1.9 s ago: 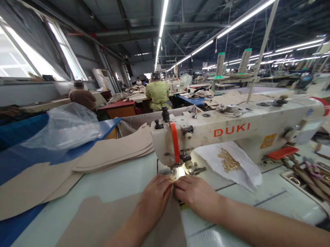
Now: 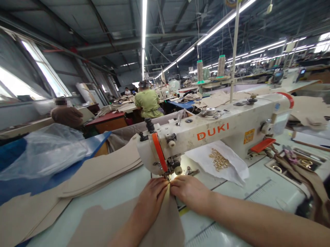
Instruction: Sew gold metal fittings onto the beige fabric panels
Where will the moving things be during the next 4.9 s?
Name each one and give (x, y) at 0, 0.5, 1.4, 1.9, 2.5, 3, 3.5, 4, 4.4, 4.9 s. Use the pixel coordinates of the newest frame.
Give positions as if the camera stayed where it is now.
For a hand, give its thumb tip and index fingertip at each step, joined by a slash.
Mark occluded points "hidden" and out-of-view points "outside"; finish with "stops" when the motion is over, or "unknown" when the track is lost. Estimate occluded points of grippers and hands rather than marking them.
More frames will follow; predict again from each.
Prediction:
beige fabric panel: (124, 226) (122, 225) (123, 228) (126, 225) (128, 224) (127, 224) (122, 229) (124, 223) (120, 231) (120, 238)
left hand: (165, 186)/(170, 184) (165, 187)/(171, 185) (168, 187)/(172, 190) (168, 186)/(171, 190) (169, 186)/(172, 190) (170, 187)/(172, 191) (168, 188)/(173, 188) (166, 185)/(172, 185) stops
right hand: (172, 197)/(173, 195) (173, 197)/(172, 195) (174, 205)/(177, 204) (174, 207)/(179, 206) (175, 206)/(179, 206) (174, 204)/(177, 202) (174, 202)/(174, 200) (174, 197)/(174, 196) (174, 198)/(171, 195) (175, 202)/(172, 198)

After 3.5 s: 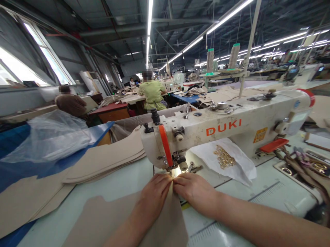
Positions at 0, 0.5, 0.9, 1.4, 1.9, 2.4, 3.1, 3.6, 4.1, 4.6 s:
beige fabric panel: (124, 218) (125, 211) (121, 220) (119, 230) (122, 228) (123, 220) (114, 231) outside (99, 192) (107, 155)
left hand: (170, 182)/(175, 181) (168, 178)/(174, 179) (169, 178)/(174, 180) (169, 184)/(173, 178) (170, 184)/(173, 179) (169, 182)/(172, 176) (166, 187)/(171, 180) outside/(153, 215) unknown
right hand: (176, 195)/(176, 193) (176, 190)/(175, 190) (176, 192)/(173, 188) (177, 196)/(174, 192) (177, 194)/(176, 192) (176, 192)/(176, 190) (174, 197)/(175, 196) (171, 215)/(170, 213) (169, 219)/(169, 220) (170, 210)/(170, 217)

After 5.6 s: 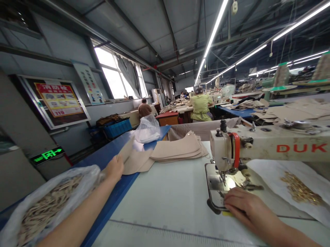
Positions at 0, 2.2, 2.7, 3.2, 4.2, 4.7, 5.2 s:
beige fabric panel: (124, 152) (182, 226) (185, 227) (188, 228) (191, 197) stops
small beige fabric tab: hidden hidden hidden hidden (214, 181) (215, 182) (218, 188)
right hand: (227, 204)/(224, 210) (225, 222)/(212, 212) (225, 220)/(212, 211) (225, 217)/(210, 209) (281, 173)/(281, 173) (281, 172)/(278, 175) (271, 182)/(271, 183)

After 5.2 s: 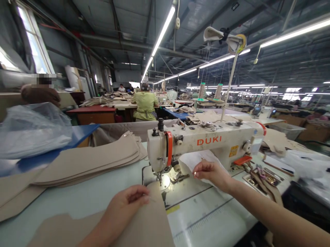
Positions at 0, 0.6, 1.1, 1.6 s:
small beige fabric tab: (152, 199) (154, 196) (149, 191) (150, 195)
gold metal fitting: (194, 174) (165, 194) (154, 193) (152, 196)
left hand: (149, 197)/(150, 196) (151, 198)/(150, 194) (148, 193)/(146, 190) (151, 194)/(148, 193)
right hand: (194, 174)/(194, 174) (166, 196)/(167, 194) (155, 191)/(155, 192) (153, 194)/(154, 197)

